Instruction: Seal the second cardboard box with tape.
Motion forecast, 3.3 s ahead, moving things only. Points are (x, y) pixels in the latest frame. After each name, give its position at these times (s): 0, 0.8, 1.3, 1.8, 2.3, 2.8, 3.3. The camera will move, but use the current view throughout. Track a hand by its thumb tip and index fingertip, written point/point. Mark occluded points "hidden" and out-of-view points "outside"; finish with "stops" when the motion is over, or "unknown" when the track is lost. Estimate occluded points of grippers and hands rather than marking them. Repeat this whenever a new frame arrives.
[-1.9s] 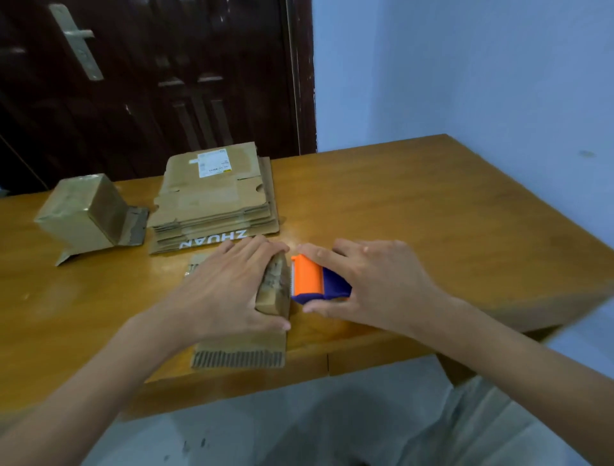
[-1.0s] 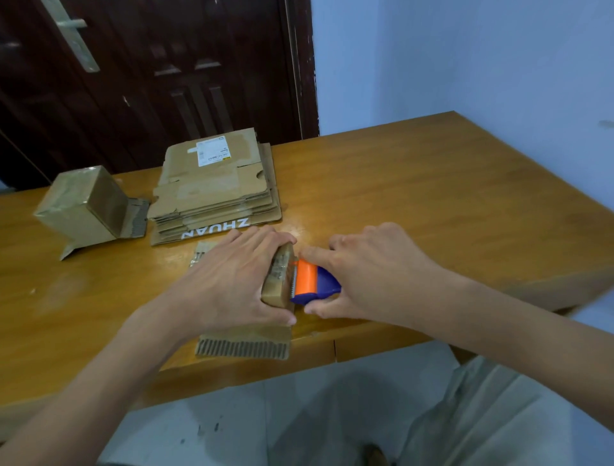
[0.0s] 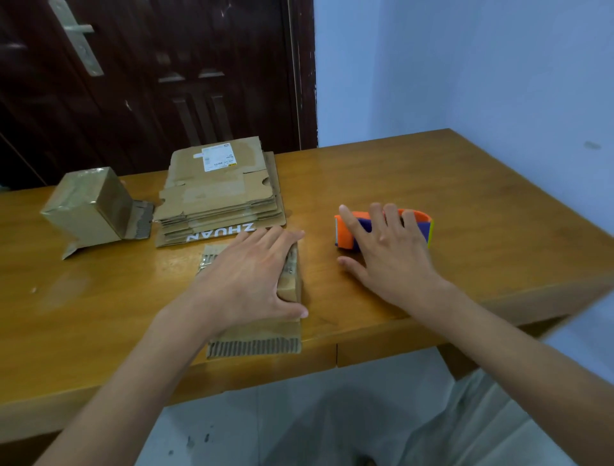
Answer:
small cardboard box: (273, 291) (279, 288) (291, 296) (294, 291) (289, 289) (277, 255) (294, 244)
orange and blue tape dispenser: (382, 231) (353, 243) (353, 243) (353, 243) (353, 243) (353, 243) (359, 235)
left hand: (315, 310)/(306, 220) (295, 272)/(309, 195) (245, 262)/(235, 248) (229, 274)/(237, 252) (210, 277)/(218, 264) (273, 276)/(267, 250) (298, 242)/(287, 221)
right hand: (342, 253)/(351, 202) (304, 251)/(306, 223) (233, 255)/(287, 234) (292, 236)/(279, 220) (312, 229)/(296, 237) (329, 205)/(338, 193) (366, 246)/(366, 207)

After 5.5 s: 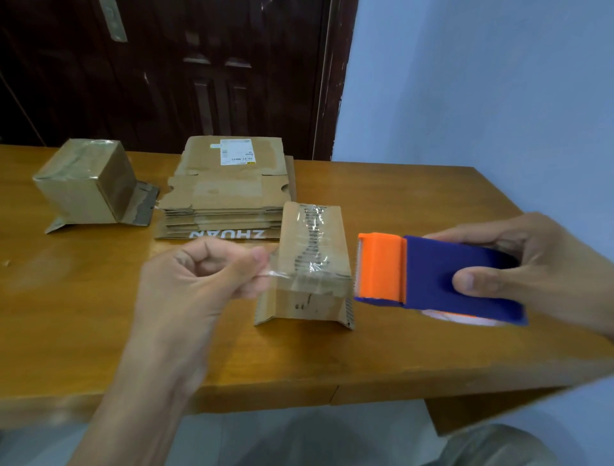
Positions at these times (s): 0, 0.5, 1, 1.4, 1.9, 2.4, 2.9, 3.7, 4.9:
orange and blue tape dispenser: hidden hidden hidden (397, 282) (403, 290) (427, 298) (420, 292) (450, 280) (440, 279)

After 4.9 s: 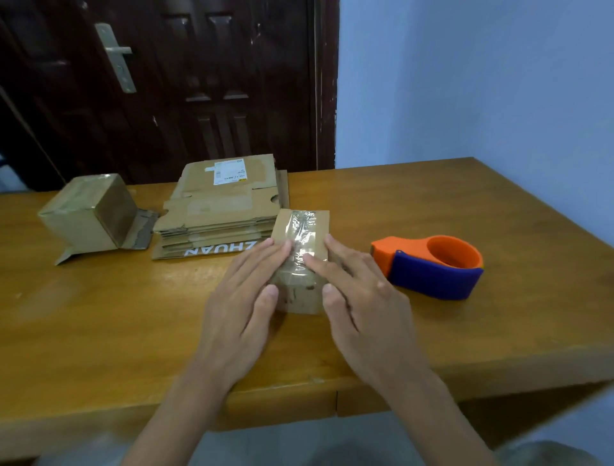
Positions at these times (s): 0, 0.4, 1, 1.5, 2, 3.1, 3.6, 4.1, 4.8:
small cardboard box: (300, 259) (300, 264) (299, 266) (296, 268) (295, 270) (306, 311) (301, 287) (282, 315) (282, 315)
orange and blue tape dispenser: (429, 266) (429, 266) (429, 266) (429, 266) (429, 266) (462, 266) (461, 290) (408, 274) (400, 281)
left hand: (270, 276)/(288, 246) (287, 270)/(296, 254) (279, 302)/(290, 256) (279, 290)/(284, 259) (287, 299)/(288, 262) (335, 254)/(303, 235) (293, 308)/(320, 270) (307, 225)/(328, 254) (288, 306)/(284, 299)
right hand: (332, 279)/(310, 253) (310, 263)/(312, 267) (302, 279)/(313, 265) (310, 284)/(311, 265) (309, 282)/(308, 262) (462, 281)/(457, 232) (491, 293)/(434, 259) (450, 245)/(367, 236) (406, 267)/(366, 251)

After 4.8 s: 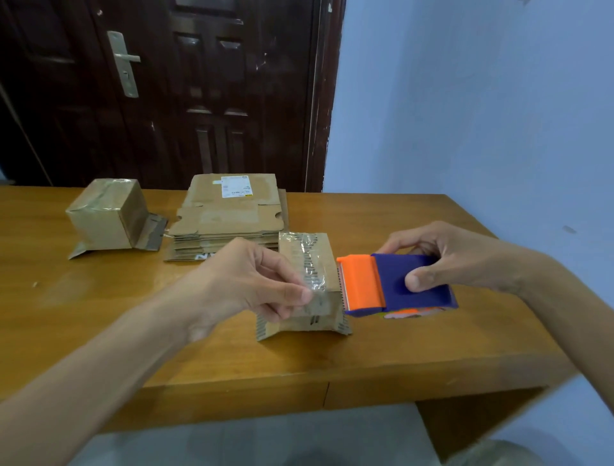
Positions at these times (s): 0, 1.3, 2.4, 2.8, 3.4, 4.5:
small cardboard box: (309, 279) (309, 279) (309, 279) (314, 255) (327, 261) (329, 260)
orange and blue tape dispenser: (395, 285) (432, 246) (392, 293) (390, 290) (390, 289) (408, 285)
left hand: (311, 300)/(306, 297) (356, 279)/(356, 287) (284, 285)/(282, 308) (285, 272)/(290, 293) (312, 235)/(322, 235) (325, 262)/(338, 254)
right hand: (403, 275)/(368, 265) (446, 220)/(423, 223) (391, 272)/(388, 276) (386, 266)/(390, 275) (386, 263)/(390, 273) (402, 265)/(403, 269)

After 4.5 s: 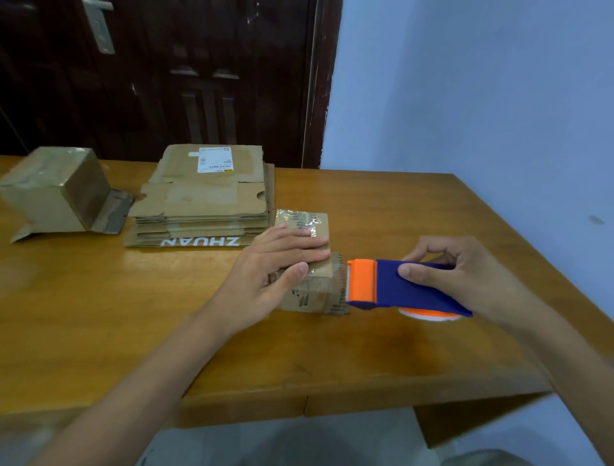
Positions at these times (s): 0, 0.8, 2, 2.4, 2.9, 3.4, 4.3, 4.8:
small cardboard box: (305, 261) (293, 276) (299, 311) (289, 306) (287, 300) (282, 297) (289, 298) (290, 309)
orange and blue tape dispenser: (407, 287) (363, 263) (363, 251) (388, 263) stops
left hand: (307, 256)/(325, 246) (308, 258)/(323, 247) (302, 260)/(326, 255) (269, 245)/(309, 256) (266, 272)/(281, 251) (267, 294)/(278, 249) (274, 290)/(280, 251) (259, 259)/(280, 250)
right hand: (401, 265)/(402, 268) (340, 247)/(364, 237) (373, 266)/(380, 247) (322, 304)/(337, 260) (329, 312)/(332, 261) (329, 310)/(328, 262) (337, 276)/(331, 288) (337, 275)/(331, 290)

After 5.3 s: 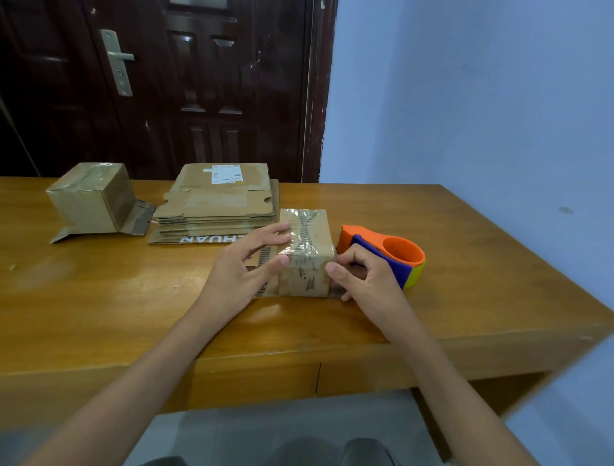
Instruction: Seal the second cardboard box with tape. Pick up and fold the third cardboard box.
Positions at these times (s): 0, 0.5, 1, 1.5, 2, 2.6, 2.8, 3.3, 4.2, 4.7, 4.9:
small cardboard box: (306, 253) (305, 248) (304, 250) (305, 250) (296, 268) (73, 263) (46, 252) (50, 248) (41, 236) stops
flattened cardboard box with white label: (218, 190) (218, 190) (218, 190) (218, 190) (218, 190) (218, 190) (218, 190) (218, 190) (224, 202) (227, 199) (216, 194)
left hand: (286, 257)/(289, 234) (291, 249)/(289, 232) (287, 249)/(289, 235) (286, 251)/(293, 234) (302, 279)/(313, 254) (85, 265)/(80, 237) (60, 251)/(49, 231) (64, 223)/(51, 220) (195, 252)/(187, 222) (181, 256)/(172, 233) (181, 251)/(164, 221)
right hand: (328, 262)/(335, 264) (296, 257)/(327, 229) (333, 254)/(327, 242) (335, 252)/(329, 246) (340, 254)/(331, 234) (97, 246)/(125, 210) (69, 234)/(107, 197) (72, 227)/(111, 201) (248, 233)/(250, 216) (252, 227)/(253, 217) (232, 223)/(238, 213)

